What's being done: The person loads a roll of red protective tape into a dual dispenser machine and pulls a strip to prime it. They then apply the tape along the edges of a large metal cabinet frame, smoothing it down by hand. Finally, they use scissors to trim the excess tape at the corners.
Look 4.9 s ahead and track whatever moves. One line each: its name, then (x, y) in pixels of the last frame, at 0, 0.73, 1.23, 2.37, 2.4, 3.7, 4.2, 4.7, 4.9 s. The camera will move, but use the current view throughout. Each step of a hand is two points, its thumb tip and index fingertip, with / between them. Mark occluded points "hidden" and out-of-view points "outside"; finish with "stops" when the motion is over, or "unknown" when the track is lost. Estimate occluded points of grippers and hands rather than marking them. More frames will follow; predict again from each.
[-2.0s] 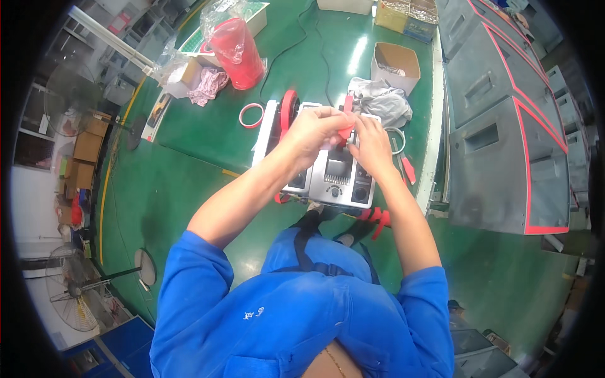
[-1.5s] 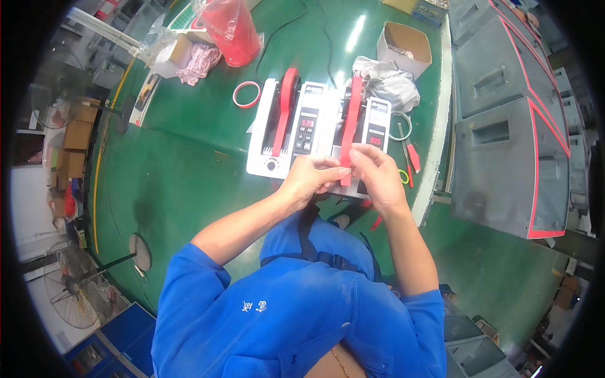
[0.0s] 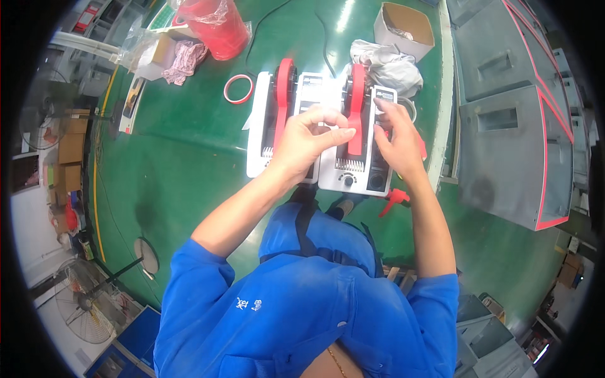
red tape strip: (355, 128) (352, 133) (354, 142) (361, 135) stops
left hand: (349, 133)/(345, 127) (346, 144)/(343, 138) (345, 159)/(342, 153) (343, 156)/(342, 150) (343, 156)/(342, 150) (344, 157)/(343, 152) (347, 154)/(345, 144) (344, 163)/(343, 157) (348, 165)/(346, 160)
right hand: (378, 127)/(379, 100) (366, 134)/(371, 108) (359, 155)/(360, 140) (362, 161)/(361, 145) (362, 161)/(361, 145) (362, 172)/(360, 162) (363, 177)/(355, 165) (380, 170)/(379, 153) (388, 178)/(390, 161)

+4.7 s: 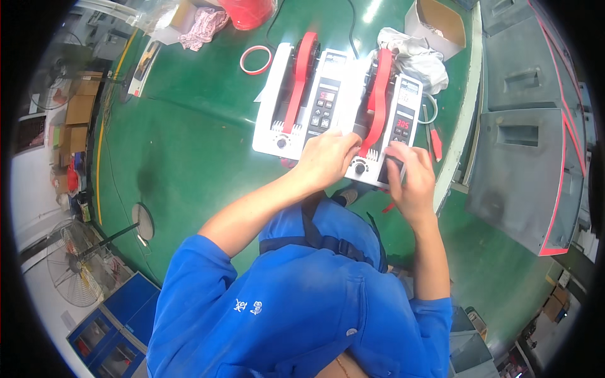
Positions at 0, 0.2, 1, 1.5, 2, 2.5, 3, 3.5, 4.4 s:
left hand: (356, 150)/(356, 143) (360, 152)/(359, 147) (480, 308)/(483, 299) (463, 338)/(466, 334) (439, 344)/(439, 336) (403, 356)/(419, 343) (439, 341)/(446, 326) (465, 323)/(471, 306) (355, 167)/(353, 160)
right hand: (394, 162)/(396, 144) (401, 172)/(406, 154) unknown

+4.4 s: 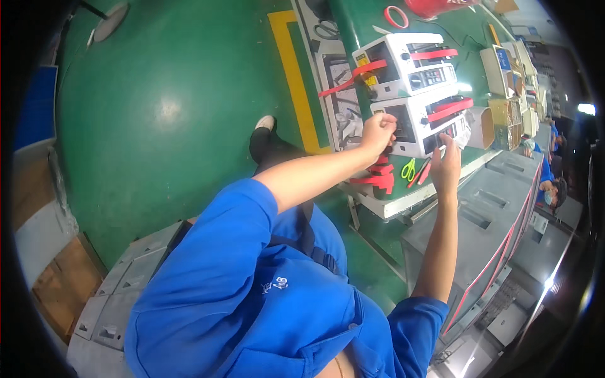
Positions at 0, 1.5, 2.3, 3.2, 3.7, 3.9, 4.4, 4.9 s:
red tape strip: (442, 113) (391, 131) (378, 133) (352, 137) (339, 144) (339, 146) (343, 153) (353, 155)
left hand: (395, 125)/(394, 121) (377, 130)/(374, 131) (340, 137)/(337, 139) (287, 151)/(285, 150) (259, 167)/(258, 168) (250, 172)/(248, 173) (246, 180)/(244, 179) (250, 197)/(249, 192)
right hand: (438, 150)/(442, 136) (431, 152)/(443, 137) (431, 151)/(444, 137) (431, 150)/(443, 136) (432, 150)/(447, 136) (436, 155)/(452, 143) (432, 154)/(448, 142) (434, 158)/(443, 141)

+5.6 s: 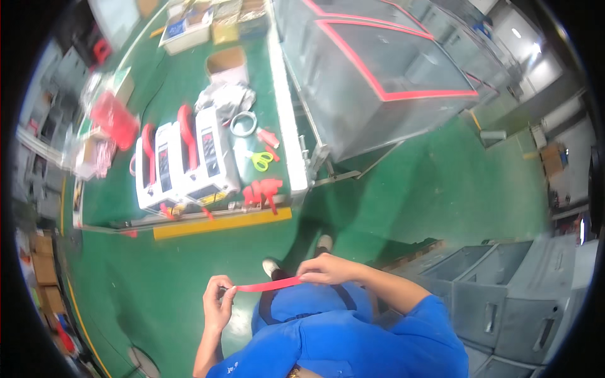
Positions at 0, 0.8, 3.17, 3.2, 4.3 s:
red tape strip: (268, 285) (454, 133) (449, 63) stops
left hand: (234, 288)/(229, 288) (406, 137)/(404, 135) (477, 104)/(476, 108) stops
right hand: (303, 278)/(300, 278) (485, 140)/(483, 138) (424, 33)/(423, 33) stops

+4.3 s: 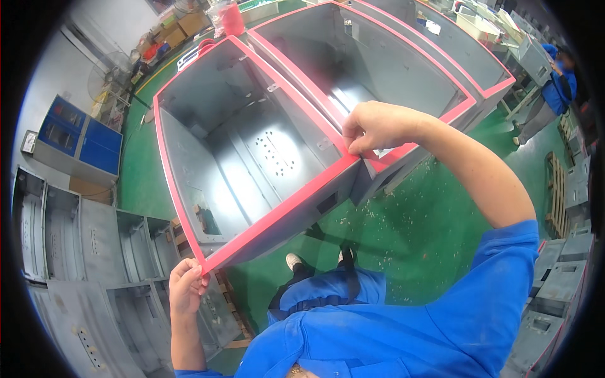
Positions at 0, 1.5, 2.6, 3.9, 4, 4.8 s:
right hand: (358, 149)/(359, 152) (359, 150)/(359, 152) (360, 150)/(361, 151) (378, 166)/(372, 152) (378, 168)/(371, 153) (373, 176)/(361, 152)

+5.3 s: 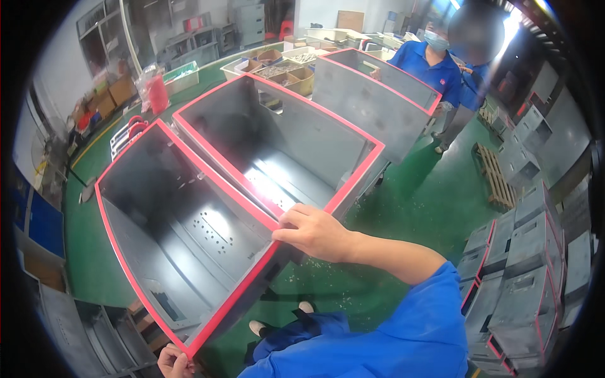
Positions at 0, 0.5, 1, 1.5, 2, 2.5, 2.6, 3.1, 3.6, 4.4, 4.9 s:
right hand: (293, 238)/(282, 237) (297, 241)/(292, 236) (296, 225)/(297, 221) (288, 220)/(291, 219) (290, 224)/(292, 221) (290, 222)/(288, 220) (290, 223)/(287, 220) (290, 225)/(290, 221) (302, 229)/(296, 222) (301, 239)/(288, 224) (305, 231)/(289, 220)

